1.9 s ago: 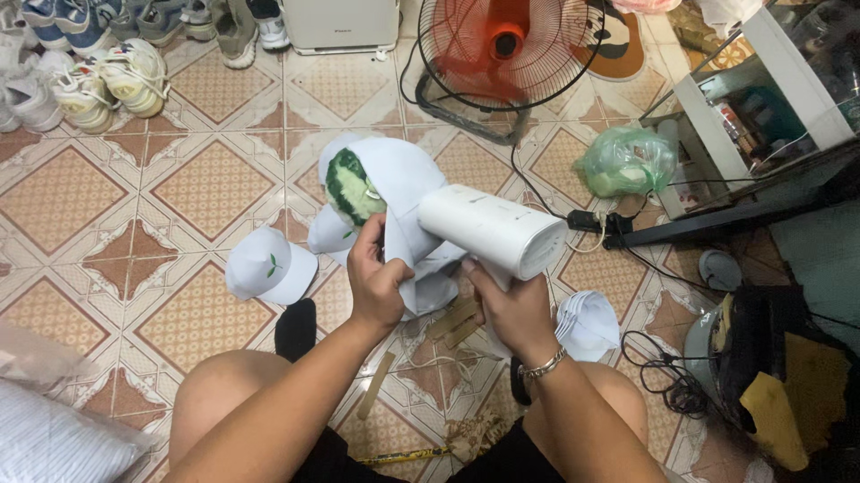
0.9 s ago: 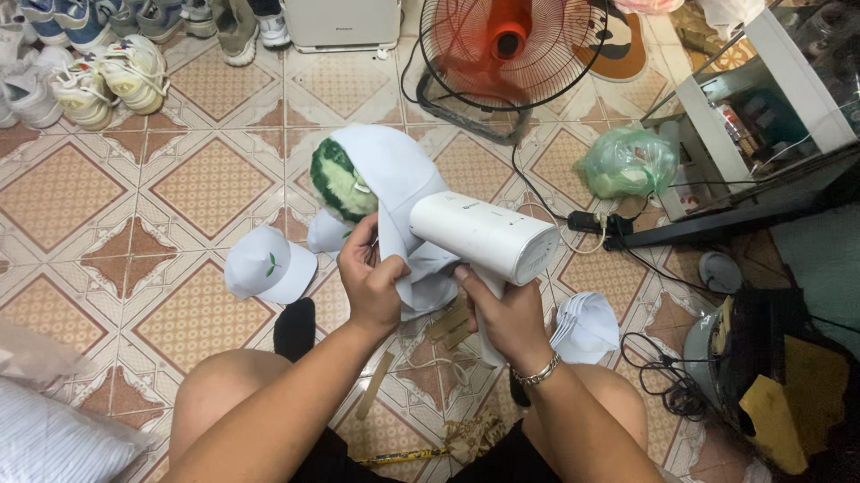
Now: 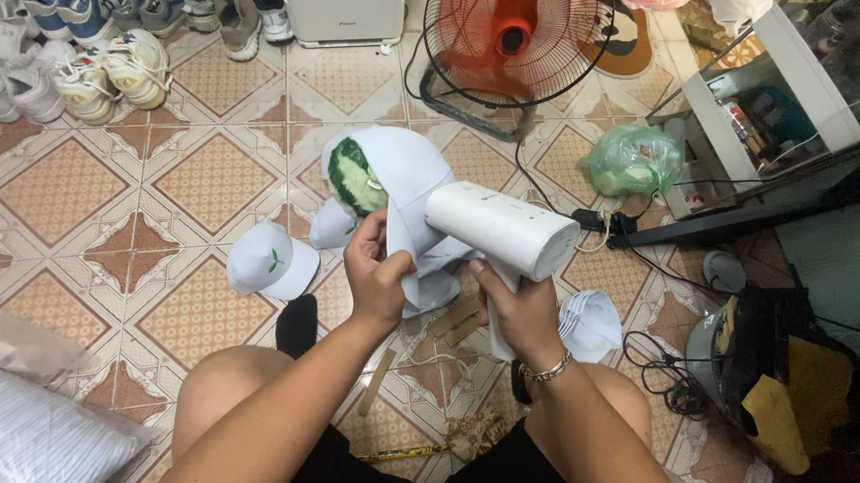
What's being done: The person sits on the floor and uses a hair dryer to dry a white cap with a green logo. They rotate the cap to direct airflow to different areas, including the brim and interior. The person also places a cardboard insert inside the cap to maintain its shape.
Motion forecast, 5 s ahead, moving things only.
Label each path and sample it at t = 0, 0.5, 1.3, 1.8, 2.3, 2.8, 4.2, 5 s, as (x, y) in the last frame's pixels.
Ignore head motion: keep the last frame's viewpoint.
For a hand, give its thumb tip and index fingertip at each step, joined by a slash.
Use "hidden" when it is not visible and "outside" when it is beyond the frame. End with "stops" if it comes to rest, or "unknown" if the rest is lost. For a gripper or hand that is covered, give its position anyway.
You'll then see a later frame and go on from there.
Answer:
white cap with green sprout logo: (406, 181) (404, 179) (407, 186) (408, 186) (345, 210) (329, 236) (515, 214) (580, 230)
white handheld dryer: (501, 232) (494, 235) (504, 227) (492, 235) (488, 269) (467, 391) (454, 371) (454, 371)
watermelon plush toy: (355, 176) (355, 176) (362, 180) (362, 182) (279, 185) (259, 229) (421, 244) hidden
bright green cloth: hidden hidden hidden hidden hidden hidden (505, 256) (493, 306)
left hand: (405, 255)/(407, 213) (404, 256)/(409, 215) (411, 265)/(412, 225) (407, 261)/(411, 219) (307, 236)/(324, 190) (286, 245)/(303, 216) (514, 309)/(522, 249) (472, 329)/(459, 320)
right hand: (475, 269)/(479, 266) (470, 272)/(474, 262) (473, 264)/(479, 268) (465, 273)/(469, 266) (487, 297)/(496, 284) (471, 426)/(484, 402) (556, 244)/(560, 240) (611, 228)/(616, 225)

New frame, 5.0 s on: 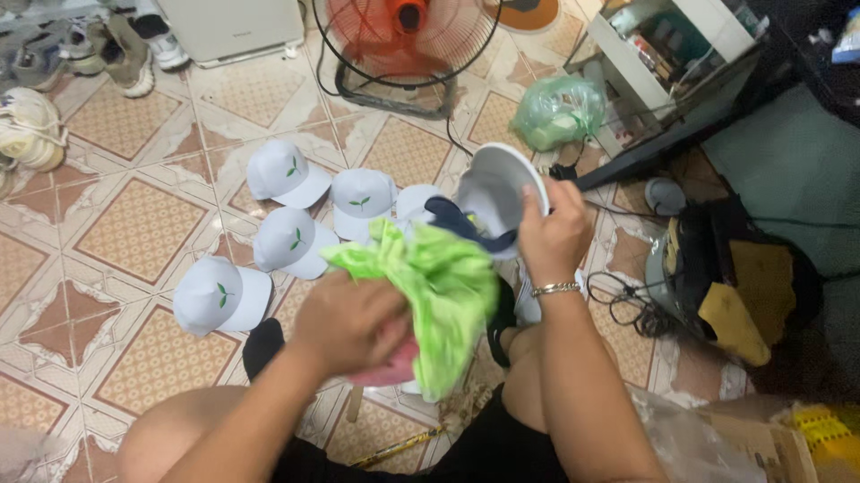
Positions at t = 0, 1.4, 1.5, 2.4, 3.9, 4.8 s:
white cap with green sprout logo: (500, 195) (237, 188) (230, 187) (332, 169) outside outside
bright green cloth: (430, 288) (283, 383) stops
navy cloth with yellow trim: (464, 225) (413, 297) stops
brown cardboard insert: (388, 314) (388, 314) (388, 314) (471, 215) outside outside
left hand: (403, 320)/(389, 313) (288, 221)/(285, 208) (290, 224)/(287, 212) (286, 205)/(274, 199) outside outside
right hand: (528, 187)/(534, 183) (390, 329)/(384, 331) (414, 287)/(407, 287) (513, 228)/(523, 220) outside outside

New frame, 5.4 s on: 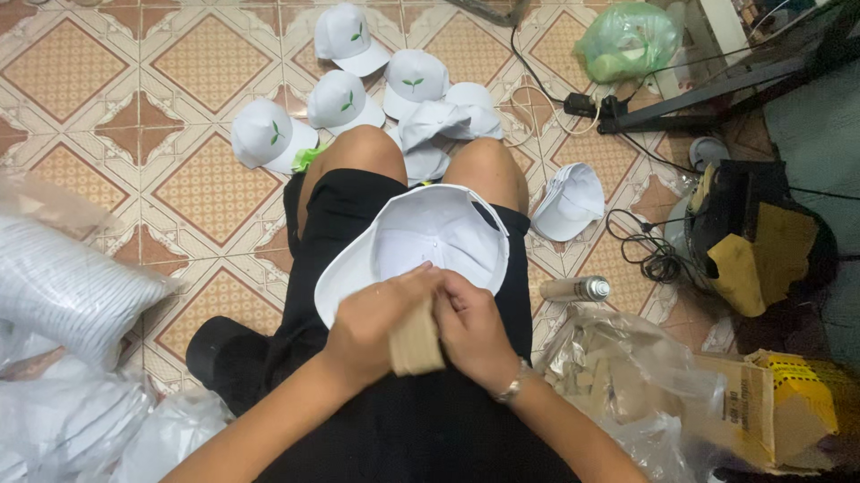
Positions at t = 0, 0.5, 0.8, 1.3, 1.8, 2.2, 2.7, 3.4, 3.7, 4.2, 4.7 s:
white cap with green sprout logo: (419, 248) (419, 248) (419, 248) (422, 265) (414, 283) (415, 284) (410, 285) (440, 258) (448, 254) (441, 269) (429, 270)
brown cardboard insert: (417, 338) (421, 354) (413, 329) (543, 250) (422, 279) (415, 261) (411, 274) (406, 294) (423, 269) (411, 284) (403, 281)
left hand: (432, 314)/(431, 269) (439, 315)/(443, 285) (433, 314)/(429, 279) (410, 296)/(406, 279) (409, 308)/(401, 279) (406, 300)/(396, 283) (399, 308)/(393, 300) (369, 301)/(346, 303) (392, 276)/(368, 269) (389, 289)/(361, 233) (381, 282)/(351, 229)
right hand: (433, 293)/(419, 287) (431, 291)/(436, 255) (446, 290)/(448, 230) (535, 241)/(533, 226) (418, 269)/(424, 242) (414, 254)/(416, 225) (403, 300)/(382, 282) (423, 265)/(421, 243) (425, 268)/(427, 258) (414, 289)/(413, 276) (394, 305)/(399, 274)

